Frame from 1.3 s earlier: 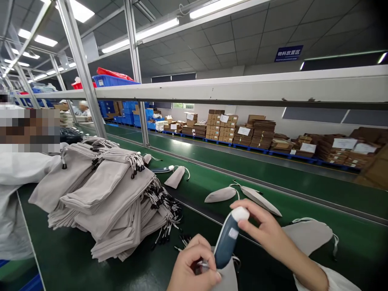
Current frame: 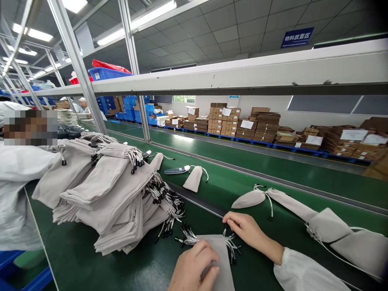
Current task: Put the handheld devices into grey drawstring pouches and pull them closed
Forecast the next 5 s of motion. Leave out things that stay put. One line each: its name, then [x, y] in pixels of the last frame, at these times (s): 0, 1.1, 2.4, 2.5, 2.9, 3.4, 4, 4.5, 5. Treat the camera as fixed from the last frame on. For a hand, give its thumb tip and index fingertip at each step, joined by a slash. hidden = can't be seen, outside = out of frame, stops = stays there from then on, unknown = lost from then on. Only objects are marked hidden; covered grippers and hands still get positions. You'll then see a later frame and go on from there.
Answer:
blue and white handheld device: [176, 171] [176, 171] [176, 171] [176, 171] [215, 185] [239, 183] [232, 231] [228, 243] hidden
grey drawstring pouch: [218, 263] [218, 263] [218, 263] [218, 263] [220, 267] [222, 275] outside outside [243, 283]
left hand: [215, 264]/[218, 269] [212, 271]/[218, 273] [198, 251]/[206, 254] [197, 251]/[206, 254] [202, 243]/[206, 253] [208, 250]/[207, 257] [220, 257]/[216, 264] [225, 256]/[220, 261] [190, 223]/[188, 213]
right hand: [229, 219]/[225, 223] [229, 221]/[224, 226] [228, 221]/[224, 226] [228, 219]/[223, 222] [224, 180]/[225, 178] [253, 179]/[252, 175] [241, 212]/[233, 210] [234, 232]/[221, 226] [279, 217]/[286, 240]

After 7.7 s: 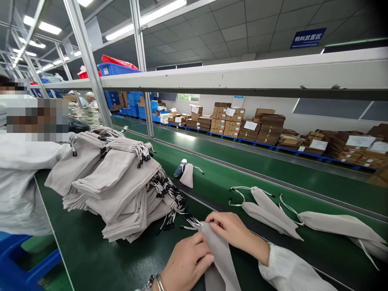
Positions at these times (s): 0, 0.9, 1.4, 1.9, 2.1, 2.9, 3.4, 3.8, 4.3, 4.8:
blue and white handheld device: [180, 168] [180, 168] [180, 168] [201, 180] [203, 179] [223, 210] [230, 240] hidden hidden hidden
grey drawstring pouch: [221, 259] [214, 265] [211, 266] [209, 258] [209, 258] [209, 258] [214, 268] [214, 268] [268, 246] [337, 218]
left hand: [210, 254]/[212, 264] [206, 258]/[201, 266] [192, 244]/[201, 243] [187, 244]/[207, 227] [188, 244]/[206, 228] [190, 238]/[198, 244] [209, 241]/[202, 248] [171, 209]/[165, 216] [202, 246]/[210, 240] [202, 245]/[210, 242]
right hand: [214, 221]/[207, 222] [212, 227]/[205, 229] [209, 223]/[205, 227] [199, 179]/[205, 175] [201, 181]/[205, 175] [220, 202]/[226, 185] [217, 221]/[209, 207] [257, 217]/[253, 225] [300, 176]/[302, 167] [218, 217]/[213, 220]

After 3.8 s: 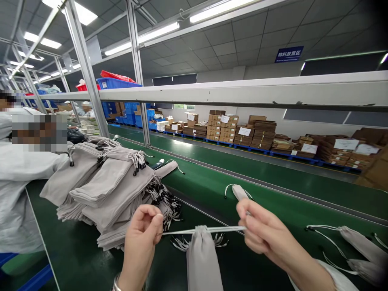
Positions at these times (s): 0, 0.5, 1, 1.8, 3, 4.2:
grey drawstring pouch: [203, 263] [248, 238] [299, 211] [299, 211] hidden hidden
left hand: [165, 213]/[160, 220] [197, 250]/[205, 243] [197, 249]/[204, 246] [197, 249]/[205, 246] [196, 255]/[197, 248] [195, 249]/[197, 254]
right hand: [241, 216]/[239, 224] [280, 177]/[282, 170] [213, 221]/[209, 224] [213, 220]/[208, 224] [212, 224]/[209, 228] [213, 224]/[209, 228]

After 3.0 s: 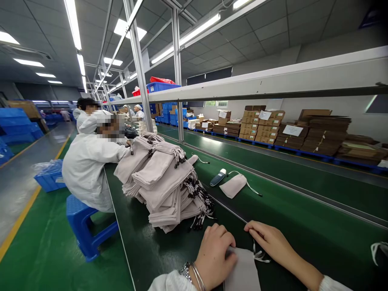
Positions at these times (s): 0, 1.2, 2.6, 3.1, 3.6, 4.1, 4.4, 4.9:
blue and white handheld device: [218, 178] [218, 178] [262, 214] [309, 236] hidden hidden hidden hidden
blue and white handheld device: hidden [227, 178] [227, 178] [227, 178] [227, 178] [227, 178] [227, 178] [238, 181]
grey drawstring pouch: [244, 271] [244, 271] outside outside outside [291, 243] [305, 217] [305, 217]
left hand: [232, 257]/[234, 250] [231, 250]/[235, 256] [253, 261]/[247, 265] [260, 264]/[253, 269] [227, 221]/[220, 227] [234, 250]/[243, 242] [228, 244]/[235, 244] [236, 241]/[236, 250]
right hand: [250, 230]/[246, 233] [251, 230]/[246, 233] [253, 211]/[263, 190] [285, 221]/[295, 199] [299, 275]/outside [279, 194]/[275, 180] [228, 186]/[229, 180] [230, 183]/[232, 184]

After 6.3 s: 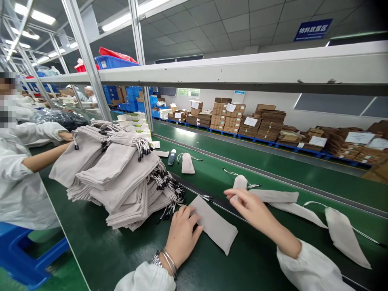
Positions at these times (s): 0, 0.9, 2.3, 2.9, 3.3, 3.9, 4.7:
blue and white handheld device: [172, 158] [172, 158] [172, 158] [203, 171] [214, 172] [210, 219] hidden
grey drawstring pouch: [213, 224] [212, 261] [211, 262] [210, 252] [208, 252] [206, 257] [214, 267]
left hand: [200, 224]/[202, 221] [193, 231]/[200, 229] [196, 230]/[198, 235] [196, 231]/[198, 235] [200, 233]/[199, 236] [210, 230]/[204, 233] [182, 205]/[182, 212]
right hand: [232, 198]/[225, 194] [216, 233]/[220, 239] [214, 232]/[217, 241] [202, 173]/[206, 171] [211, 172]/[213, 173] [219, 238]/[211, 224] [269, 233]/[263, 237]

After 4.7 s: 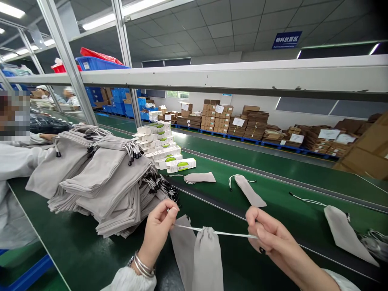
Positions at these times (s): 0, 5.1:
right hand: [255, 223]/[251, 228] [209, 213]/[207, 210]

